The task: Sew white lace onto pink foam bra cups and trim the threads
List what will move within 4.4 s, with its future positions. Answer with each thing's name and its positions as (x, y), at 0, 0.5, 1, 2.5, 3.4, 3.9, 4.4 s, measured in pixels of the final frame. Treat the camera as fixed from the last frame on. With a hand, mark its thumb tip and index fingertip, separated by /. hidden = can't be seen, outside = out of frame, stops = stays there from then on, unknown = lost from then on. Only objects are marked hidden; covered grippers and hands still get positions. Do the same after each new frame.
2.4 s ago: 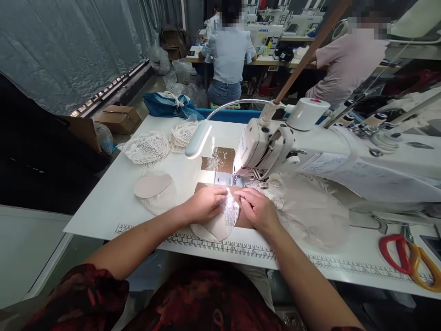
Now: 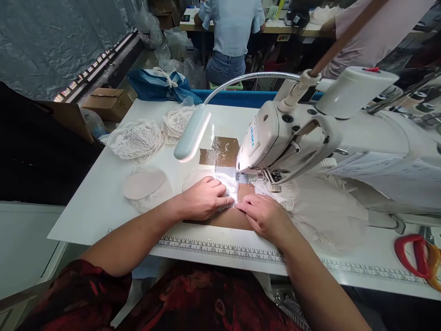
pink foam bra cup with white lace: (210, 191) (210, 191) (210, 190) (212, 177) (212, 169) (216, 199) (215, 196)
left hand: (224, 206)/(233, 203) (223, 203)/(231, 200) (227, 204)/(232, 202) (225, 190)/(238, 186) (224, 181)/(234, 175) (234, 195)/(233, 187) (231, 199)/(222, 196)
right hand: (247, 208)/(237, 209) (247, 208)/(237, 208) (245, 207)/(234, 204) (246, 199)/(234, 189) (246, 197)/(235, 187) (244, 201)/(233, 198) (247, 200)/(236, 191)

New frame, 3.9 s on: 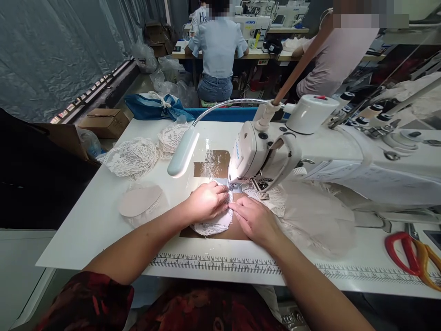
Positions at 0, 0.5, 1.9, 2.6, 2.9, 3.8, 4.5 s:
pink foam bra cup with white lace: (212, 211) (211, 207) (212, 208) (212, 208) (211, 208) (212, 207) (211, 202)
left hand: (229, 205)/(228, 197) (226, 209)/(218, 207) (223, 196)/(219, 199) (222, 195)/(219, 200) (223, 195)/(218, 201) (225, 204)/(228, 194) (227, 206)/(231, 197)
right hand: (238, 211)/(228, 208) (242, 210)/(230, 202) (244, 204)/(229, 197) (244, 204)/(228, 198) (242, 206)/(228, 200) (241, 206)/(230, 197) (235, 214)/(226, 210)

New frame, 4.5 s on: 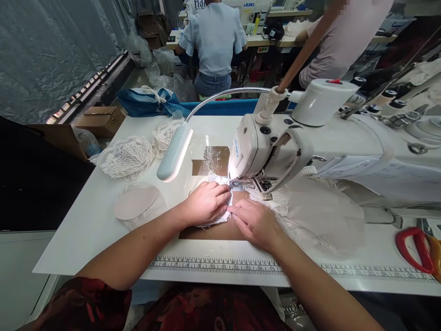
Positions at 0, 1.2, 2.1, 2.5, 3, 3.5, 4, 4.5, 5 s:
pink foam bra cup with white lace: (210, 201) (211, 198) (212, 190) (211, 186) (211, 188) (210, 186) (210, 188) (210, 186) (210, 184)
left hand: (227, 206)/(231, 196) (226, 205)/(231, 195) (228, 199)/(232, 193) (226, 196)/(231, 188) (224, 206)/(230, 201) (223, 202)/(231, 195) (226, 203)/(229, 191) (226, 201)/(221, 202) (226, 202)/(229, 197)
right hand: (235, 214)/(227, 210) (239, 208)/(231, 202) (241, 205)/(230, 198) (240, 203)/(230, 192) stops

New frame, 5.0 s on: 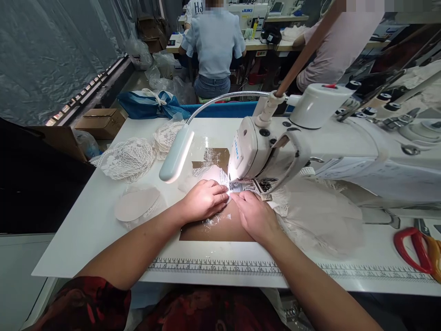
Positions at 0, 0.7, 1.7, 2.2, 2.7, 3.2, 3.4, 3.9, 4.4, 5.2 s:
pink foam bra cup with white lace: (210, 186) (209, 178) (187, 169) stops
pink foam bra cup with white lace: (138, 204) (138, 204) (138, 224) (220, 225) (219, 222) (215, 218) (214, 216) (211, 209) (210, 205) (209, 200)
left hand: (227, 203)/(229, 198) (222, 195)/(225, 190) (137, 210)/(136, 209) (221, 204)/(230, 190) (228, 205)/(230, 202) (227, 209)/(230, 193) (226, 207)/(230, 191) (229, 217)/(228, 205) (225, 208)/(227, 200) (221, 204)/(232, 199)
right hand: (243, 206)/(230, 194) (242, 207)/(228, 196) (239, 210)/(230, 203) (235, 221)/(234, 226) (237, 211)/(232, 205) (236, 207)/(231, 197) (236, 206)/(231, 197) (246, 203)/(235, 194) (243, 206)/(230, 197) (243, 208)/(230, 198)

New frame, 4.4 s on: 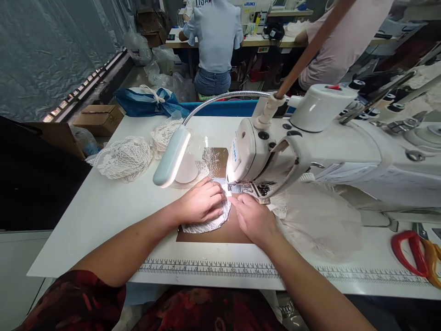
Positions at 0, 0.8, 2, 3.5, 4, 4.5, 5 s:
pink foam bra cup with white lace: (207, 206) (207, 201) (210, 188) (210, 186) stops
left hand: (223, 209)/(224, 201) (219, 205)/(230, 200) (220, 204)/(226, 194) (224, 206)/(227, 189) (222, 207)/(227, 196) (219, 198)/(216, 201) (219, 202)/(219, 202)
right hand: (240, 207)/(228, 197) (241, 209)/(228, 199) (240, 206)/(227, 194) (243, 210)/(230, 200) (243, 212)/(230, 203) (242, 211)/(228, 203) (237, 215)/(225, 209)

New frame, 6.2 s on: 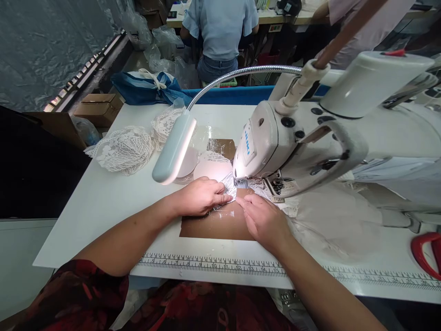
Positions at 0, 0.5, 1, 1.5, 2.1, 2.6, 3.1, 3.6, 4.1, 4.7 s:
pink foam bra cup with white lace: (184, 161) (184, 161) (184, 161) (184, 161) (184, 161) (151, 203) (152, 197) stops
pink foam bra cup with white lace: (214, 179) (213, 177) (213, 176) (212, 173) (211, 176) (216, 197) (214, 195) (213, 196) (217, 196) (213, 184)
left hand: (222, 203)/(232, 198) (227, 199)/(235, 190) (224, 197)/(236, 189) (227, 191)/(233, 184) (227, 197)/(227, 179) (214, 218)/(224, 213) (228, 202)/(215, 208) (221, 215)/(217, 212) (228, 212)/(233, 199) (223, 196)/(230, 189)
right hand: (251, 210)/(235, 198) (247, 208)/(233, 201) (248, 207)/(233, 196) (250, 202)/(232, 188) (250, 203)/(235, 191) (247, 206)/(234, 198) (234, 213)/(235, 194) (240, 220)/(235, 216) (251, 223)/(240, 220) (245, 210)/(232, 199)

